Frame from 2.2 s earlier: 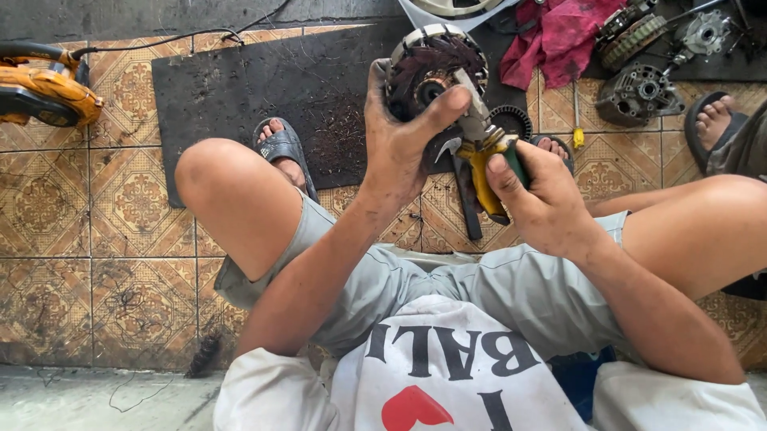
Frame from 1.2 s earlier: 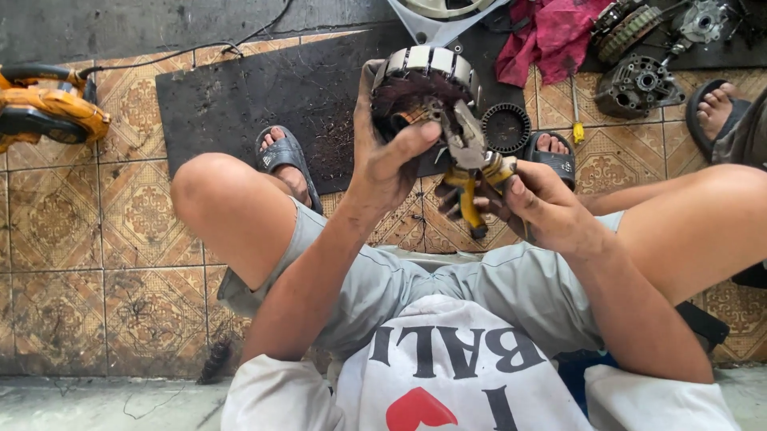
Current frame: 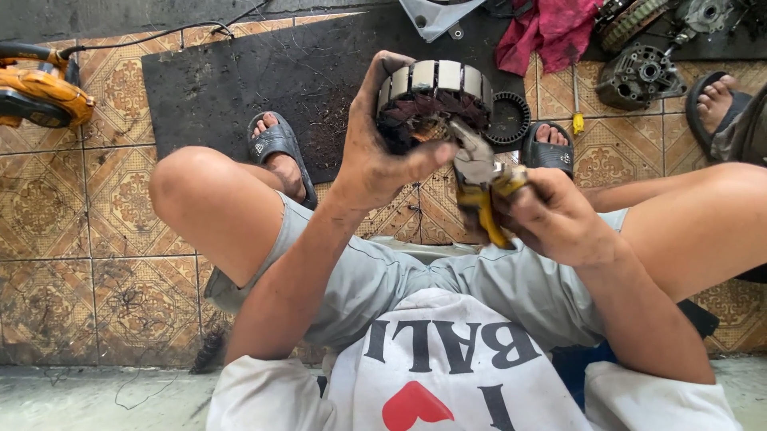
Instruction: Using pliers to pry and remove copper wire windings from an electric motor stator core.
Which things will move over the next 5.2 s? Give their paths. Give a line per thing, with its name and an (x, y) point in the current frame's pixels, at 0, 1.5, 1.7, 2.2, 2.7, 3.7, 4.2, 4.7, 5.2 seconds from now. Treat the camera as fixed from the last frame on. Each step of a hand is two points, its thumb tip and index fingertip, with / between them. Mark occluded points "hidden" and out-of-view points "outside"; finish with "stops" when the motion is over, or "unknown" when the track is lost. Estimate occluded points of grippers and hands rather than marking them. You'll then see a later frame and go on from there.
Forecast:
round motor core with copper windings: (434, 105) (431, 97) (431, 98) (431, 103) (437, 112) (454, 121) (475, 110) (493, 113) (503, 104)
pliers with yellow and green handles: (484, 177) (510, 150) (506, 147) (498, 154) (494, 180) (520, 141) (558, 90) (565, 77) (582, 70)
left hand: (451, 144)/(424, 96) (464, 132)/(417, 69) (461, 130)/(415, 70) (462, 134)/(417, 81) (452, 152)/(414, 89) (441, 139)/(433, 98) (465, 132)/(460, 70) (449, 104)/(449, 95) (466, 110)/(471, 61)
right hand: (521, 199)/(501, 217) (516, 178)/(537, 193) (504, 177)/(525, 175) (492, 184)/(514, 174) (526, 199)/(519, 217) (533, 175)/(537, 178) (532, 131)/(536, 115) (527, 111)/(532, 97) (537, 108)/(537, 89)

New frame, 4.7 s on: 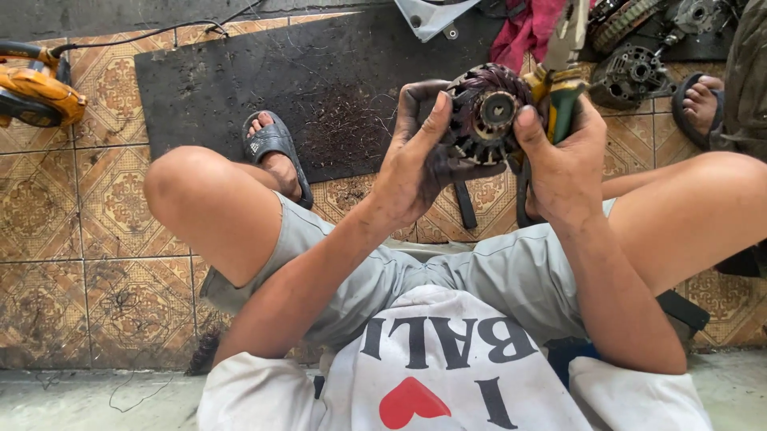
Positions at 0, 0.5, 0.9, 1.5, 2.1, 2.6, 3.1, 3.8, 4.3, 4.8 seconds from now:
round motor core with copper windings: (488, 113) (498, 104) (490, 116) (471, 110) (456, 98) (422, 88) (426, 94) (435, 126) (426, 99) (428, 96)
pliers with yellow and green handles: (558, 77) (575, 70) (558, 83) (562, 107) (607, 125) (477, 152) (475, 173) (477, 171) (467, 164) (472, 162)
left hand: (445, 103)/(444, 95) (462, 109)/(466, 61) (460, 110)/(483, 63) (473, 137)/(462, 64) (443, 131)/(447, 52) (387, 122)/(393, 44) (392, 119)/(406, 45) (392, 82)/(453, 76) (382, 78)/(420, 51) (396, 99)/(422, 58)
right hand: (522, 110)/(526, 97) (531, 107)/(531, 89) (526, 109)/(525, 96) (495, 132)/(531, 98) (546, 156)/(563, 111) (467, 179)/(479, 157) (471, 197)/(475, 197) (482, 191)/(492, 171) (468, 188)/(483, 200) (467, 192)/(481, 169)

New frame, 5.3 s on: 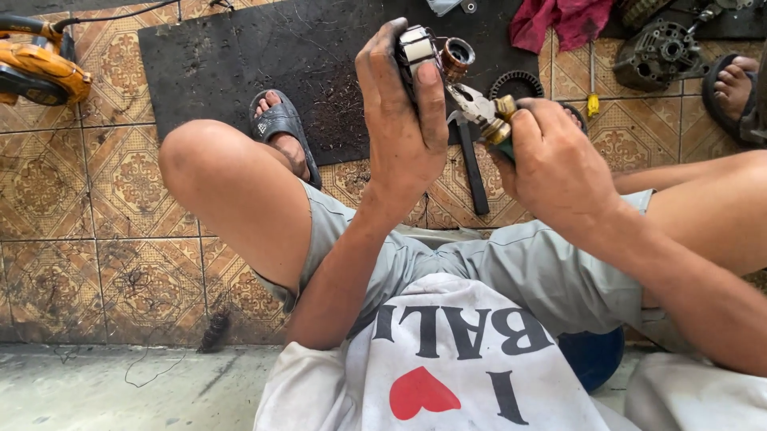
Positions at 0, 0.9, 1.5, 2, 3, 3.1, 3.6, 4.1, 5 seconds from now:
round motor core with copper windings: (427, 62) (416, 59) (408, 57) (401, 59) (412, 66) (407, 62) (367, 44) (419, 67) (433, 85)
pliers with yellow and green handles: (494, 122) (495, 118) (510, 121) (514, 112) (511, 124) (508, 132) (446, 166) (522, 123) (513, 129)
left hand: (426, 72)/(400, 25) (362, 31)/(369, 7) (361, 71)/outside (353, 81)/outside (398, 105)/(413, 13) (383, 98)/(410, 16) (308, 27)/(356, 3) (296, 39)/outside (387, 63)/(450, 23)
right hand: (497, 147)/(513, 117) (503, 148)/(494, 161) (513, 159)/(524, 158) (523, 147)/(528, 150) (532, 159)/(512, 158) (508, 173)/(514, 167) (468, 169)/(466, 149) (517, 161)/(511, 134) (514, 167)/(522, 130)

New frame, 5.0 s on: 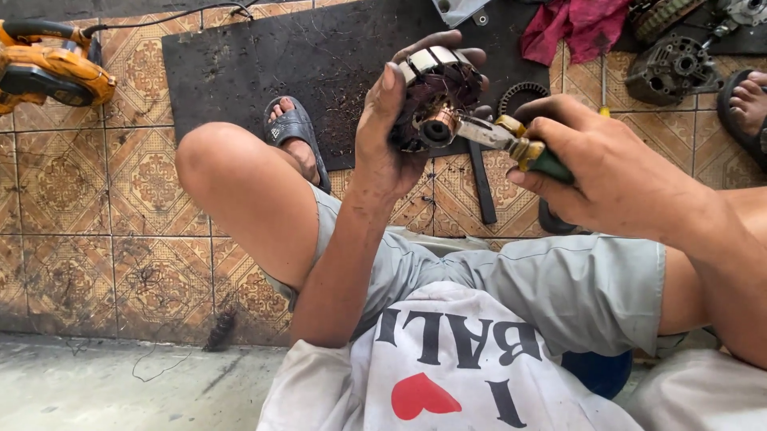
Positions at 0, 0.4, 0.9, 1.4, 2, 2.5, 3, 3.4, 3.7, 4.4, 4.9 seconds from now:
round motor core with copper windings: (436, 98) (415, 107) (419, 114) (417, 104) (408, 94) (422, 137) (436, 194) (421, 114) (429, 128) (434, 130) (418, 102)
pliers with yellow and green handles: (515, 142) (496, 151) (487, 169) (492, 158) (487, 131) (488, 191) (480, 238) (467, 185) (471, 193) (488, 188) (489, 135)
left hand: (392, 77)/(454, 41) (387, 88)/(427, 60) (382, 119)/(431, 67) (395, 112)/(427, 57) (397, 88)/(413, 55) (383, 117)/(445, 93) (401, 171)/(490, 156) (380, 99)/(432, 68) (377, 110)/(445, 84) (404, 124)/(457, 92) (426, 80)/(432, 60)
right hand: (515, 178)/(525, 143) (512, 179)/(527, 143) (483, 202)/(478, 178) (487, 195)/(492, 162) (502, 157)/(512, 124) (488, 227)/(494, 231) (490, 262)/(494, 268) (453, 214)/(470, 207) (463, 221)/(459, 211) (473, 218)/(479, 189) (482, 157)/(509, 133)

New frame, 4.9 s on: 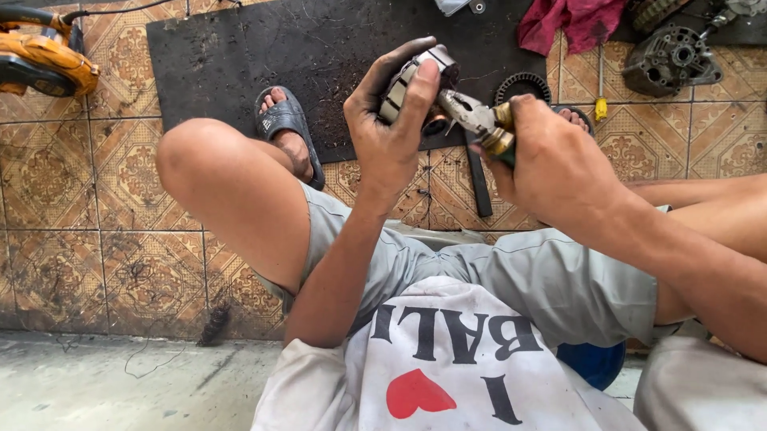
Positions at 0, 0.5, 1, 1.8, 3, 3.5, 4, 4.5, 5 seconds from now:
round motor core with copper windings: (419, 91) (425, 85) (427, 94) (425, 97) (445, 103) (428, 88) (453, 81) (461, 57) (469, 77)
pliers with yellow and green handles: (491, 126) (487, 127) (539, 135) (520, 125) (490, 170) (500, 110) (510, 103) (536, 107) (544, 125)
left hand: (428, 67)/(434, 46) (401, 49)/(436, 35) (403, 59)/(434, 48) (438, 67)/(450, 59) (423, 76)/(467, 59) (426, 58)/(437, 49) (413, 42)/(438, 18) (465, 88)/(447, 15) (472, 111)/(466, 18)
right hand: (484, 149)/(512, 124) (472, 163)/(494, 145) (533, 179)/(527, 118) (519, 162)/(512, 83) (489, 205)/(485, 215) (521, 139)/(517, 74) (519, 123)/(519, 62) (519, 146)/(520, 106) (531, 167)/(545, 104)

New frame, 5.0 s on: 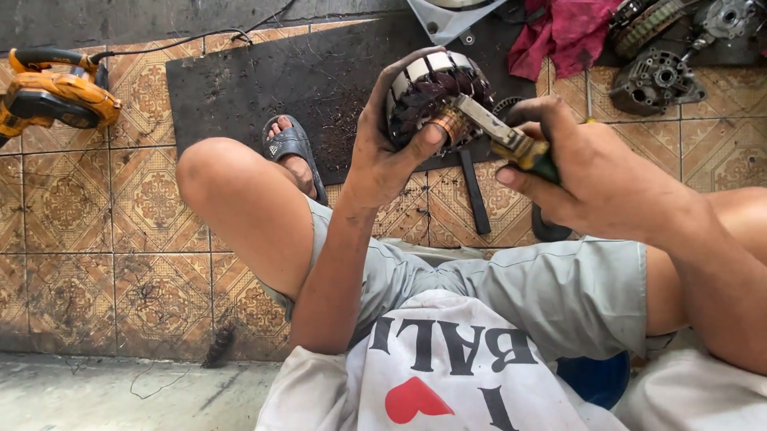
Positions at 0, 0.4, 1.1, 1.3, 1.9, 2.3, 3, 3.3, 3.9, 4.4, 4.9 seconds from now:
round motor core with copper windings: (437, 103) (423, 105) (413, 130) (410, 115) (400, 105) (407, 111) (419, 127) (416, 124) (417, 115) (413, 123) (427, 144)
pliers with yellow and green handles: (513, 142) (489, 142) (510, 167) (538, 136) (498, 135) (486, 136) (494, 171) (508, 155) (495, 123) (487, 135) (492, 187)
left hand: (440, 132)/(434, 55) (457, 136)/(418, 74) (428, 175)/(415, 86) (438, 158)/(410, 77) (441, 128)/(399, 75) (445, 134)/(409, 84) (442, 171)/(434, 95) (449, 170)/(426, 90) (457, 143)/(421, 85) (449, 152)/(422, 95) (453, 193)/(449, 107)
right hand: (504, 180)/(513, 124) (489, 168)/(491, 122) (515, 207)/(503, 165) (539, 182)/(568, 125) (494, 161)/(507, 133) (485, 157)/(509, 138) (489, 200)/(479, 185) (506, 193)/(521, 166) (520, 132)/(518, 114) (521, 153)/(513, 133) (501, 209)/(480, 195)

